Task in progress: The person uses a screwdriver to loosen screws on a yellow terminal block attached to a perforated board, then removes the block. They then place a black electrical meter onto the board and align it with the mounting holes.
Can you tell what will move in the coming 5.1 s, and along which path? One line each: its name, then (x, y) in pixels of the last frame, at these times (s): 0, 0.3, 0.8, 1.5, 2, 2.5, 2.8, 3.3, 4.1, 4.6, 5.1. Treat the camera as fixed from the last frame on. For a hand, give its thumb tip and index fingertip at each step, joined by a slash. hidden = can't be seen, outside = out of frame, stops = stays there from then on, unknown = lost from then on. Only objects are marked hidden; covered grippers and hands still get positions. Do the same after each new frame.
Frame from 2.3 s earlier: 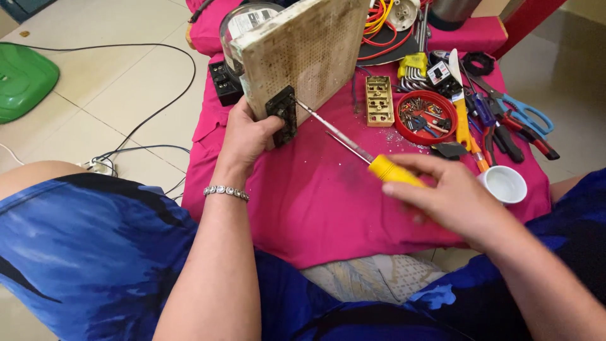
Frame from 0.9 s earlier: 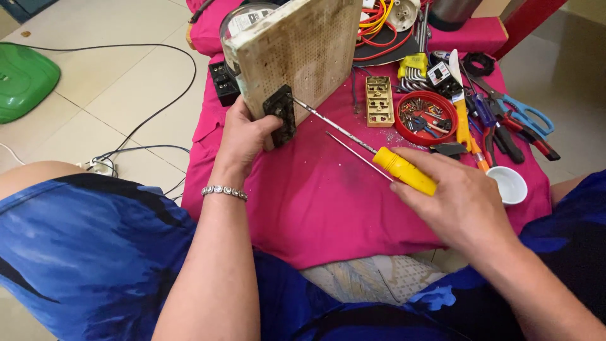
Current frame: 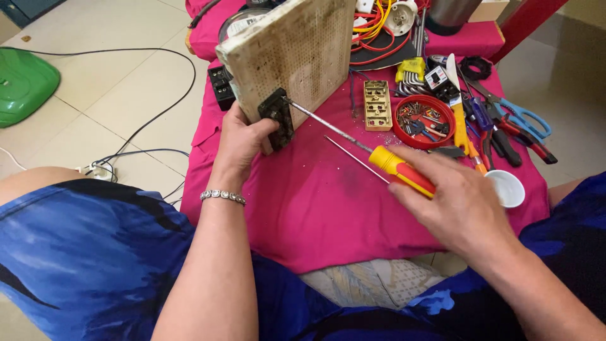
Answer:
yellow and orange screwdriver: (380, 156) (376, 168) (375, 173) (375, 163) (375, 166) (373, 173) (380, 162) (375, 164) (376, 166) (381, 158) (380, 166)
right hand: (394, 193)/(395, 153) (413, 173)/(375, 185) (404, 183)/(369, 198) (416, 171)/(387, 185) (414, 174)/(390, 188) (400, 188)/(380, 198) (397, 193)/(390, 162) (392, 200)/(392, 160) (405, 186)/(387, 185) (400, 196)/(400, 158) (395, 198)/(391, 164)

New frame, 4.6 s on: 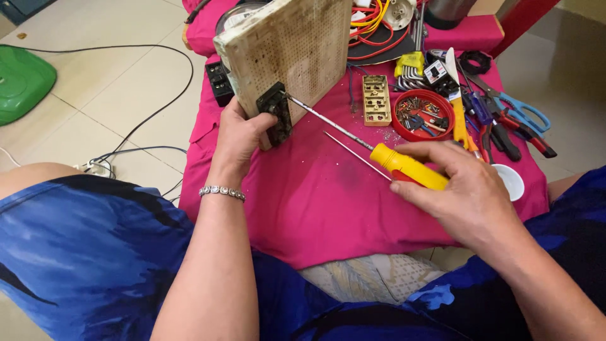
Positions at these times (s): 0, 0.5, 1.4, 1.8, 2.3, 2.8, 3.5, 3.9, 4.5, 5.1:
perforated beige board with black terminal block: (286, 53) (289, 52) (289, 50) (289, 51) (291, 53) (300, 53) (303, 50) (309, 44) (340, 42) (282, 57)
yellow and orange screwdriver: (381, 153) (379, 161) (383, 156) (384, 156) (390, 155) (396, 160) (393, 172) (402, 129) (366, 95) (463, 104)
small metal screw: (282, 93) (284, 93) (284, 93) (284, 92) (287, 92) (293, 90) (295, 89) (306, 88) hidden hidden
left hand: (268, 120)/(267, 103) (270, 121)/(268, 108) (269, 120)/(269, 103) (270, 119)/(270, 105) (272, 119)/(271, 106) (274, 119)/(275, 100) (276, 117)/(276, 100) (293, 119)/(288, 97) (317, 129)/(314, 106) (280, 114)/(274, 94)
right hand: (399, 191)/(400, 153) (395, 193)/(391, 159) (413, 170)/(397, 173) (413, 171)/(406, 167) (406, 187)/(401, 154) (408, 189)/(405, 165) (403, 201)/(403, 183) (364, 155)/(368, 144) (328, 106)/(340, 105) (434, 110)/(436, 112)

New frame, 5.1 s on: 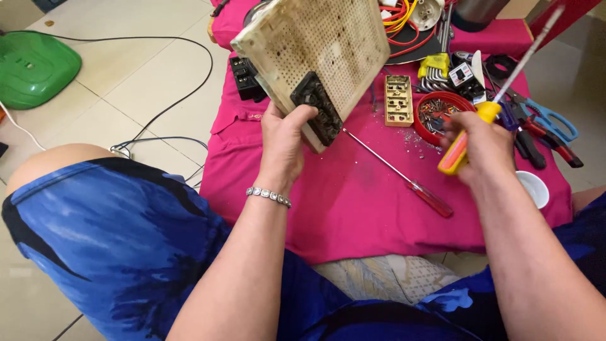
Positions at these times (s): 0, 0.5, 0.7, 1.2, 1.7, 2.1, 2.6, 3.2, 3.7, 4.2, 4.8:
perforated beige board with black terminal block: (314, 57) (336, 57) (347, 58) (358, 54) (314, 44) (313, 49) (318, 51) (331, 46) (342, 43) (352, 43) (335, 41)
yellow and orange screwdriver: (489, 111) (400, 126) (398, 127) (408, 122) (403, 149) (409, 198) (406, 194) (405, 181) (404, 180) (396, 184) (392, 179)
left hand: (308, 112)/(303, 93) (321, 105)/(303, 90) (330, 105)/(312, 90) (361, 117)/(341, 106) (326, 105)/(302, 92) (315, 111)/(304, 97) (318, 116)/(308, 99) (316, 116)/(306, 93) (315, 119)/(306, 81) (317, 121)/(309, 80) (322, 116)/(303, 83)
right hand: (459, 116)/(460, 118) (367, 121)/(372, 116) (372, 129)/(377, 124) (380, 125)/(386, 120) (395, 184)/(411, 143) (421, 224)/(412, 196) (419, 214)/(411, 196) (438, 178)/(398, 195) (424, 196)/(403, 187) (426, 183)/(384, 192) (407, 208)/(403, 179)

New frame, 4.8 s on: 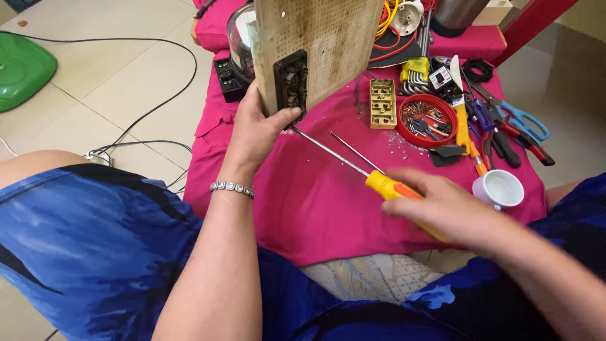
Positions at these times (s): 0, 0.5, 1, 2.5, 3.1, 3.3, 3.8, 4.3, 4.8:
perforated beige board with black terminal block: (316, 43) (312, 42) (310, 42) (313, 40) (316, 42) (314, 41) (307, 41) (313, 42) (302, 39)
yellow and orange screwdriver: (376, 180) (380, 179) (378, 181) (385, 175) (381, 180) (387, 173) (385, 174) (381, 178) (385, 170)
left hand: (305, 118)/(286, 84) (295, 116)/(279, 77) (295, 111)/(278, 70) (297, 112)/(279, 71) (299, 112)/(281, 70) (299, 113)/(278, 69) (296, 110)/(278, 71) (298, 113)/(276, 68) (294, 108)/(274, 69)
right hand: (390, 208)/(387, 180) (395, 207)/(388, 175) (397, 203)/(392, 183) (401, 208)/(403, 178) (404, 193)/(393, 195) (400, 202)/(399, 175) (403, 202)/(393, 171) (404, 191)/(394, 201) (406, 194)/(402, 171)

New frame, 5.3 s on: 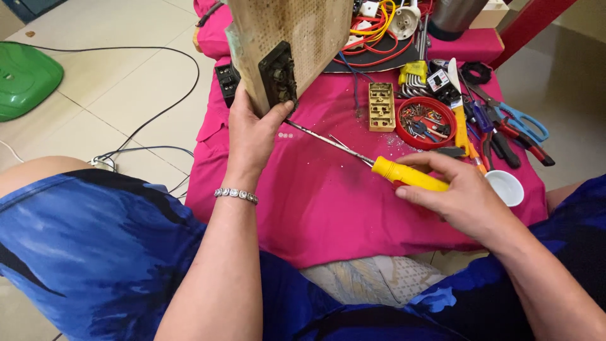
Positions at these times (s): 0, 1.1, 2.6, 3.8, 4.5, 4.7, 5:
right hand: (404, 194)/(401, 165) (402, 190)/(401, 166) (403, 193)/(403, 185) (406, 193)/(398, 179) (405, 183)/(396, 191) (403, 196)/(402, 172) (402, 193)/(390, 189)

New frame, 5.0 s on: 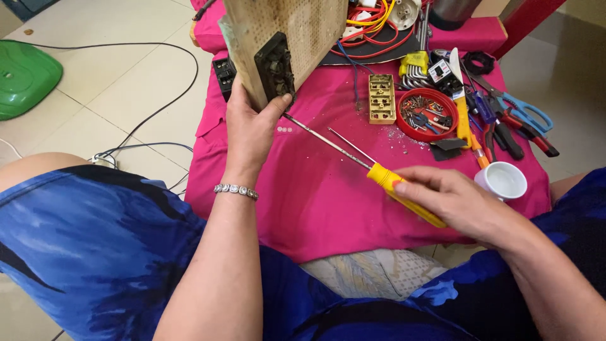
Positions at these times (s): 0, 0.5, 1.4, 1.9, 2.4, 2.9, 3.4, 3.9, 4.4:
yellow and orange screwdriver: (377, 172) (385, 163) (386, 157) (381, 167) (381, 169) (384, 169) (388, 164) (386, 173) (391, 168)
left hand: (285, 102)/(260, 63) (286, 103)/(260, 63) (284, 100)/(259, 63) (284, 101)/(258, 63) (287, 104)/(262, 64) (287, 104)/(263, 64) (286, 100)/(260, 62) (288, 105)/(264, 67) (289, 106)/(271, 76)
right hand: (403, 190)/(390, 186) (403, 191)/(403, 161) (408, 184)/(409, 158) (405, 182)/(401, 201) (402, 192)/(399, 182) (397, 199)/(404, 178) (407, 185)/(401, 160) (406, 188)/(401, 200) (410, 193)/(408, 167)

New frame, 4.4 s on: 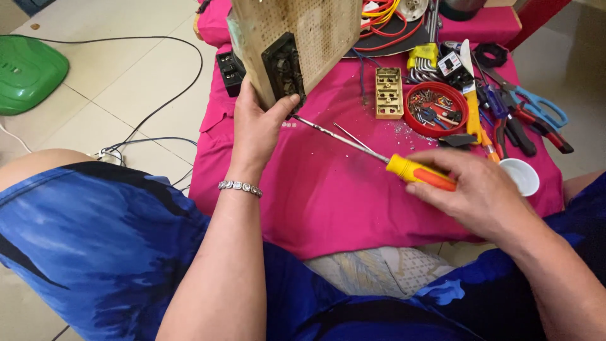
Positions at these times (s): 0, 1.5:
perforated beige board with black terminal block: (296, 37) (313, 37)
right hand: (415, 191)/(413, 164) (387, 178)/(400, 166)

